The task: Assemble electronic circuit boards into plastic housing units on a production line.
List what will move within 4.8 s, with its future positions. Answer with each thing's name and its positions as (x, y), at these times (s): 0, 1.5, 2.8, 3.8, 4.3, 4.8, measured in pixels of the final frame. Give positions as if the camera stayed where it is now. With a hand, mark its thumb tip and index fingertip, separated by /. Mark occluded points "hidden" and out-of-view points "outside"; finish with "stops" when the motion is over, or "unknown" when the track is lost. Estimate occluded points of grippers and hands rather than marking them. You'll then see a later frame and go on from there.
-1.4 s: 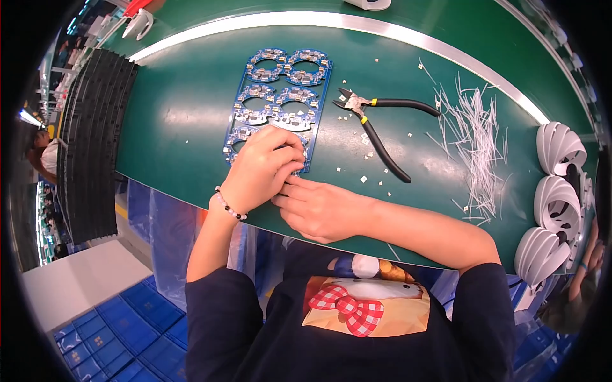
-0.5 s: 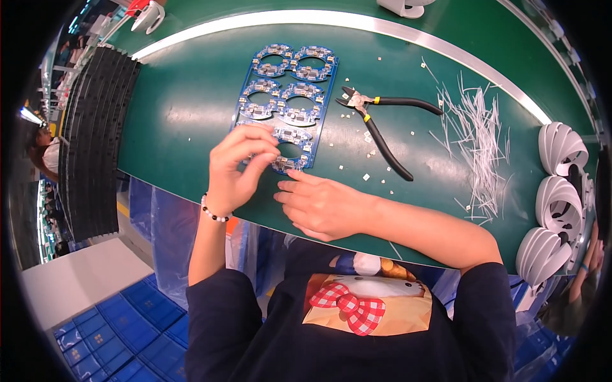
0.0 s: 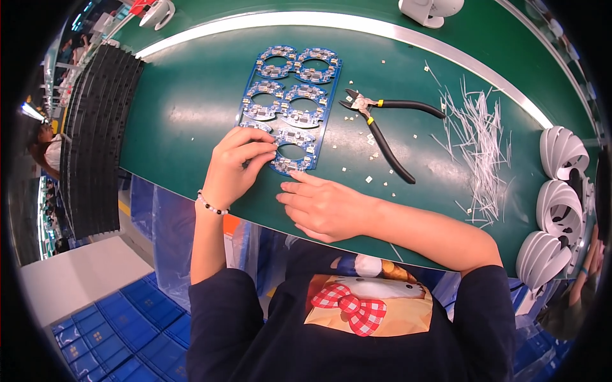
blue six-ring circuit board panel: (286, 105) (286, 105) (292, 106) (289, 103) (290, 104) (294, 93)
black and yellow cutting pliers: (380, 117) (380, 117) (380, 117) (382, 123) (383, 124) (404, 124)
left hand: (268, 153)/(271, 147) (306, 157)/(325, 140) (237, 137)/(239, 127) (259, 144)/(263, 129) (269, 153)/(268, 148) (277, 139)/(272, 137)
right hand: (301, 222)/(292, 208) (302, 229)/(294, 216) (380, 168)/(388, 115) (394, 161)/(394, 106) (401, 170)/(408, 106) (428, 138)/(422, 106)

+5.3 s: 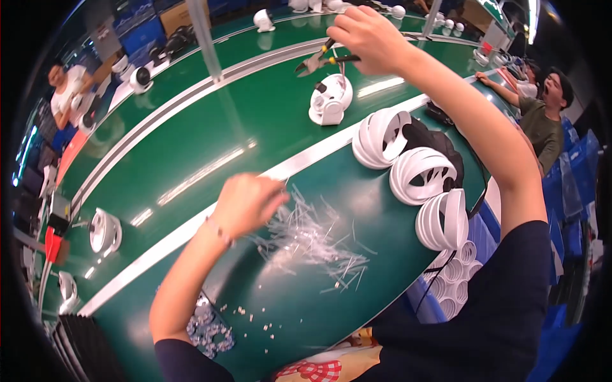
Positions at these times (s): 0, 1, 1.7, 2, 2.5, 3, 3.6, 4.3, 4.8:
black and yellow cutting pliers: (330, 54) (369, 56) (405, 60) (400, 61) (396, 56) (415, 53) (272, 57) (147, 136) (162, 137)
left hand: (282, 200)/(276, 195) (340, 70)/(339, 67) (378, 61)/(378, 61) (372, 72)/(370, 69) (371, 60)/(372, 59) (372, 47)/(370, 46) (264, 232)/(272, 214) (150, 179)/(150, 176) (153, 159)/(155, 157)
right hand: (352, 51)/(336, 35) (390, 57)/(381, 48) (423, 58)/(413, 49) (411, 62)/(409, 56) (412, 60)/(405, 53) (427, 60)/(424, 50) (287, 51)/(268, 36) (157, 119)/(141, 125) (173, 123)/(160, 125)

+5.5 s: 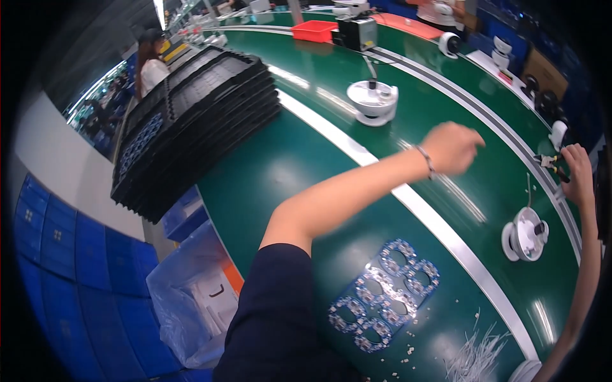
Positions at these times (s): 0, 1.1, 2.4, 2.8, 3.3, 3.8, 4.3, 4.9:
blue six-ring circuit board panel: (384, 296) (384, 296) (394, 305) (339, 252) (264, 170) stops
blue six-ring circuit board panel: (142, 141) (142, 141) (142, 141) (142, 141) (142, 141) (148, 125) (170, 90) (344, 254)
black and yellow cutting pliers: (557, 165) (427, 94) (571, 182) (506, 322) (303, 346) (321, 313) (314, 341) (363, 370)
left hand: (473, 152)/(481, 147) (398, 82)/(401, 83) (386, 311)/(403, 255) (330, 244)/(353, 211) (262, 158)/(266, 142) (154, 128)/(150, 125) (139, 67)/(148, 78) (330, 213)/(334, 221)
right hand: (568, 177)/(565, 151) (437, 104)/(435, 89) (561, 186)/(563, 175) (477, 331)/(488, 308) (304, 354)/(310, 332) (320, 323)/(329, 302) (316, 352)/(322, 328) (362, 376)/(378, 361)

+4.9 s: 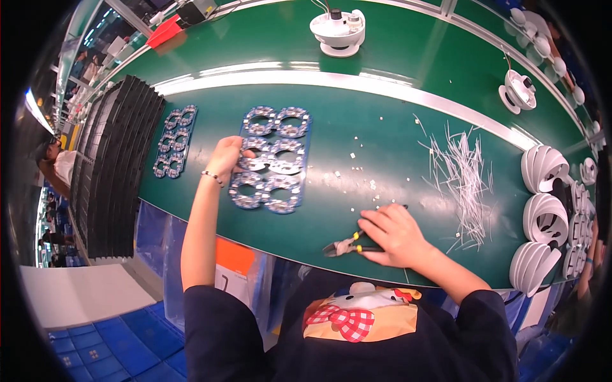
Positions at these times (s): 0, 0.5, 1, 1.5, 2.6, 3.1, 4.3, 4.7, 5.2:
blue six-ring circuit board panel: (271, 158) (273, 182) (272, 183) (275, 187) (279, 184) (287, 180) stops
black and yellow cutting pliers: (361, 242) (398, 233) (394, 227) (393, 231) stops
left hand: (240, 137)/(249, 142) (237, 149)/(235, 150) (272, 135)/(272, 131) (293, 138)/(301, 124) (281, 139)/(283, 136) (286, 123)/(289, 122) (294, 132)/(291, 133) (291, 135)/(284, 133) (309, 135)/(309, 131)
right hand: (367, 250)/(364, 223) (400, 241)/(400, 214) (396, 235)/(397, 207) (397, 240)/(397, 210) stops

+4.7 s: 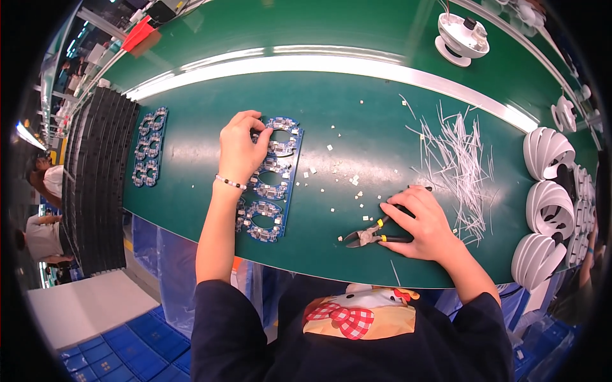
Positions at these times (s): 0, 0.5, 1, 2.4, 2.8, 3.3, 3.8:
left hand: (267, 128)/(260, 126) (284, 128)/(285, 123) (275, 126)/(275, 123) (300, 127)/(297, 125) (307, 150)/(315, 131) (289, 145)/(293, 138) (272, 123)/(276, 120)

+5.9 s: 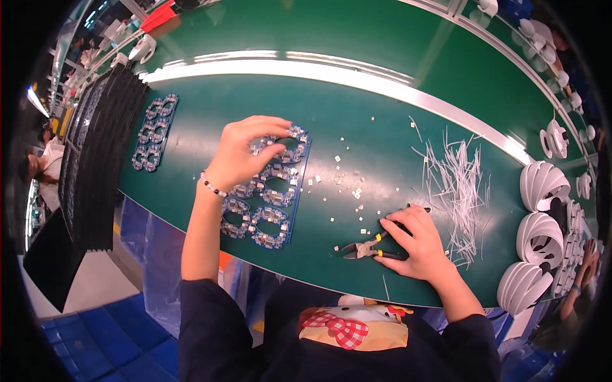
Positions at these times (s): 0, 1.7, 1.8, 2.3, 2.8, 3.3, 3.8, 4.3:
left hand: (282, 148)/(288, 136) (265, 137)/(277, 129) (255, 134)/(268, 120) (241, 143)/(243, 136) (259, 138)/(262, 132) (252, 139)/(253, 138) (256, 141)/(253, 137) (249, 134)/(249, 126)

